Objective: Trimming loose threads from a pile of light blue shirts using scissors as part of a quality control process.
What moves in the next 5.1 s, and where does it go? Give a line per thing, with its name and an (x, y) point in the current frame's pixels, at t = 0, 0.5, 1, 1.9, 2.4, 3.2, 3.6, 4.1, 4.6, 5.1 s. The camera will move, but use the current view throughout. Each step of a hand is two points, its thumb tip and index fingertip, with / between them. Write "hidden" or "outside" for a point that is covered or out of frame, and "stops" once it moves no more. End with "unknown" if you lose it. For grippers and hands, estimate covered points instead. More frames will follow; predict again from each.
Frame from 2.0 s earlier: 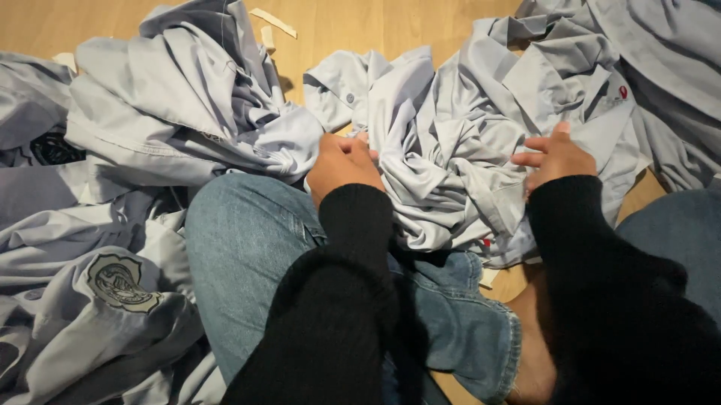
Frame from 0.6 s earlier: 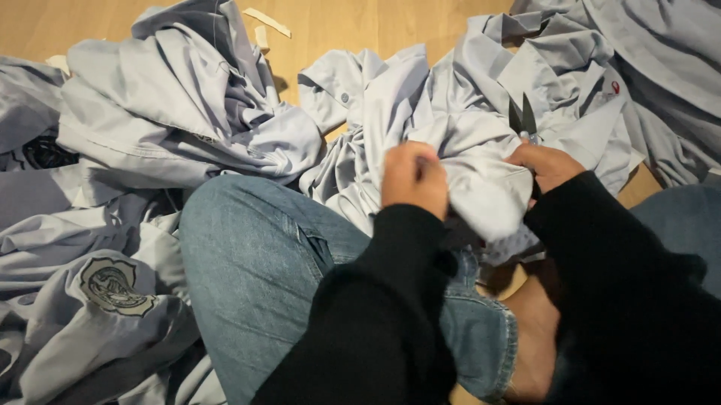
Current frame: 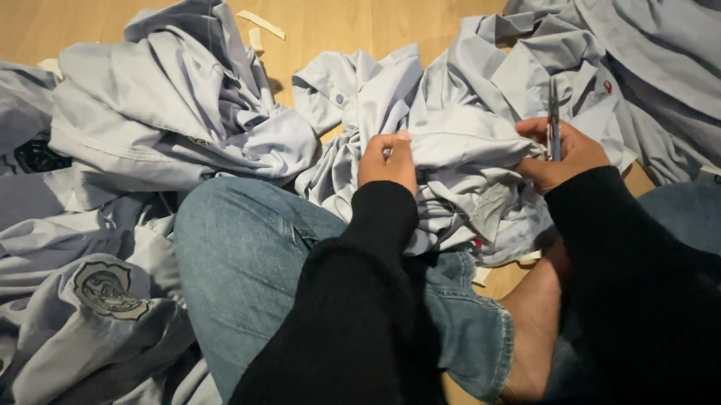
thread snip scissors: (553, 126) (546, 133) (533, 131) (557, 125) (511, 163) (470, 182) (530, 164) (558, 182) (533, 203) (535, 174)
light blue shirt with crest patch and red tag: (456, 146) (454, 145) (453, 145) (447, 139) (447, 141) (426, 136) (422, 140) (419, 138) (425, 134) (424, 124)
left hand: (402, 134)/(407, 152) (423, 139)/(421, 148) (375, 153)/(378, 147) (376, 174)/(385, 163) (433, 187)/(411, 152) (373, 138)/(370, 129) (464, 244)/(452, 194) (422, 229)/(375, 156) (483, 176)/(467, 133) (455, 137)/(449, 139)
right hand: (513, 164)/(518, 134) (506, 167)/(511, 142) (500, 154)/(511, 142) (524, 135)/(535, 144) (477, 179)/(490, 168) (466, 200)/(467, 192) (514, 165)/(499, 160) (534, 187)/(533, 164) (519, 187)/(532, 157) (495, 194)/(485, 172)

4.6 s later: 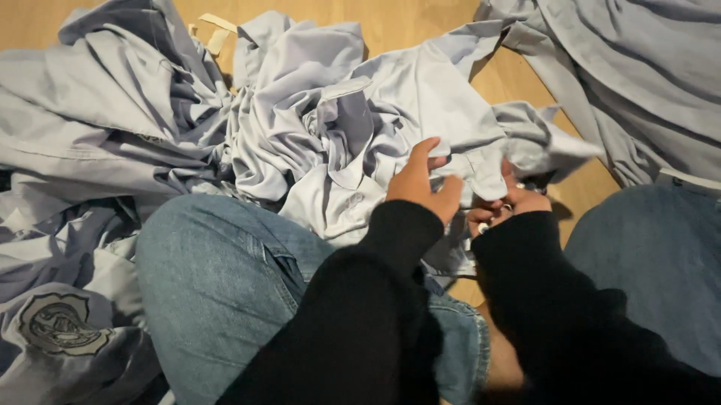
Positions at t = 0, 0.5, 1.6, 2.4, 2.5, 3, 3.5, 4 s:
thread snip scissors: (504, 207) (504, 179) (493, 161) (484, 172) (483, 170) (490, 172) (489, 173) (485, 175)
light blue shirt with crest patch and red tag: (397, 142) (395, 132) (385, 139) stops
left hand: (454, 183)/(437, 140) (426, 144)/(420, 146) (373, 156)/(356, 160) (422, 178)/(418, 171) (419, 172)/(418, 169) (399, 166)/(400, 176) (431, 181)/(420, 183) (414, 180)/(418, 183)
right hand: (490, 191)/(502, 161) (466, 200)/(456, 178) (456, 170)/(464, 179) (435, 180)/(448, 174) (435, 183)/(451, 173) (445, 174)/(454, 166) (446, 177)/(455, 173) (439, 185)/(451, 173)

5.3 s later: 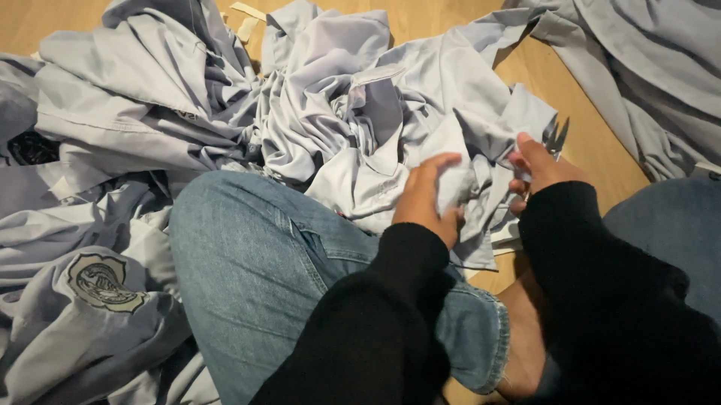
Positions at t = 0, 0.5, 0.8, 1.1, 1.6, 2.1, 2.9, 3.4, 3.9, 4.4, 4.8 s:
thread snip scissors: (555, 144) (527, 150) (526, 151) (544, 143) (552, 134) (609, 147) (570, 165) (574, 171) (546, 163) (613, 163) (572, 169)
light blue shirt with crest patch and red tag: (411, 129) (413, 127) (411, 128) (410, 129) (411, 126) (412, 129) (410, 127) (410, 130) (407, 122) (412, 116) (435, 111)
left hand: (454, 212)/(458, 160) (478, 242)/(479, 235) (460, 162)/(418, 166) (466, 179)/(426, 148) (454, 191)/(436, 144) (426, 200)/(419, 154) (431, 156)/(426, 152) (356, 157)/(346, 150) (442, 153)/(407, 106) (416, 157)/(404, 153) (429, 148)/(398, 158)
right hand: (522, 136)/(517, 154) (493, 150)/(504, 167) (488, 158)/(494, 162) (493, 148)/(512, 145) (509, 135)/(508, 139) (583, 125)/(552, 143) (551, 145)/(548, 162) (540, 163)/(532, 170) (525, 155)/(531, 163) (564, 162)/(576, 178) (548, 191)/(539, 190)

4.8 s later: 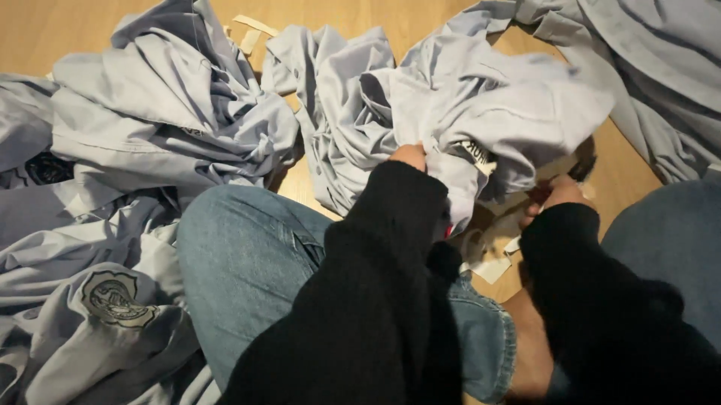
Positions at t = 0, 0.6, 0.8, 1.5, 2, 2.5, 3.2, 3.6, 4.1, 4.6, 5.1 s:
thread snip scissors: (578, 171) (582, 197) (592, 155) (547, 166) (520, 153) (512, 166) (554, 148) (543, 149) (547, 152) (554, 143) (553, 144)
light blue shirt with crest patch and red tag: (434, 118) (432, 130) (427, 132) (433, 126) (432, 117) (420, 118) stops
left hand: (428, 156)/(399, 165) (351, 165)/(346, 170) (365, 163)/(352, 137) (480, 148)/(479, 149) (448, 104)/(446, 113) (417, 141)/(419, 141) (440, 104)/(442, 109) (422, 106)/(416, 115) (467, 141)/(445, 150) (474, 152)/(483, 147) (459, 133)/(456, 140)
right hand: (553, 194)/(545, 193) (528, 212)/(530, 195) (535, 157)/(565, 164) (523, 186)/(515, 176) (503, 183)/(493, 171) (482, 156)/(489, 167) (528, 133)/(526, 148) (491, 164)/(506, 161) (519, 135)/(510, 163) (511, 142)/(518, 151) (583, 111)/(531, 143)

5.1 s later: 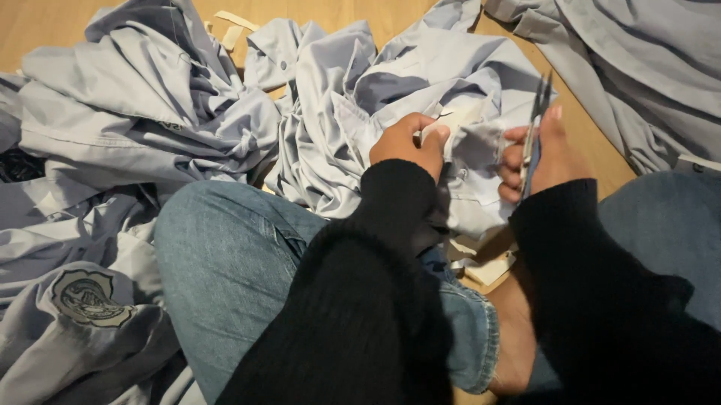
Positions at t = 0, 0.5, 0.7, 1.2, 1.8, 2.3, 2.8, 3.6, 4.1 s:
thread snip scissors: (533, 139) (513, 123) (519, 113) (511, 117) (478, 173) (475, 180) (469, 186) (453, 187) (455, 188)
left hand: (441, 129)/(439, 137) (438, 150)/(438, 155) (439, 162)/(438, 166) (444, 137)/(442, 145) (448, 144)/(441, 128) (442, 144)/(438, 116) (433, 150)/(441, 126) (437, 147)/(438, 126) (442, 146)/(439, 128)
right hand: (561, 107)/(512, 139) (495, 146)/(484, 132) (485, 138)/(485, 132) (498, 120)/(482, 134) (497, 143)/(460, 195) (490, 151)/(460, 207) (482, 157)/(459, 210) (466, 168)/(435, 204) (464, 168)/(442, 203)

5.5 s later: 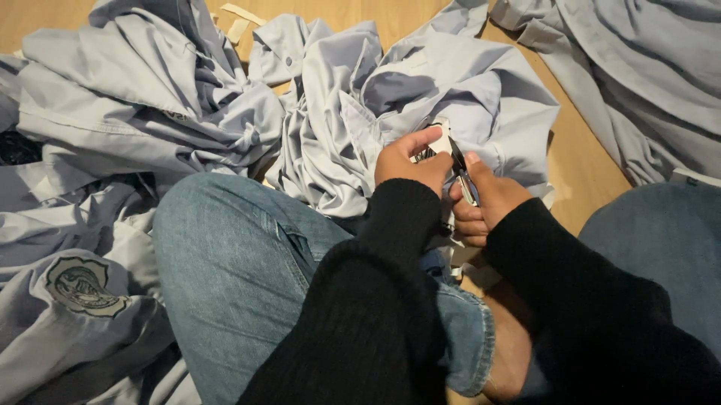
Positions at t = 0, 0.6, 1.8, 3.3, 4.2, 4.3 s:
thread snip scissors: (464, 175) (468, 171) (471, 178) (469, 183) (498, 164) (501, 163)
left hand: (443, 156)/(436, 134) (456, 160)/(449, 134) (452, 149)/(446, 140) (454, 156)/(444, 152) (462, 167)/(463, 163) (470, 170)/(470, 164)
right hand: (470, 152)/(450, 198) (478, 153)/(456, 199) (482, 156)/(460, 203) (476, 166)/(458, 211) (473, 156)/(481, 180) (470, 159)/(481, 175)

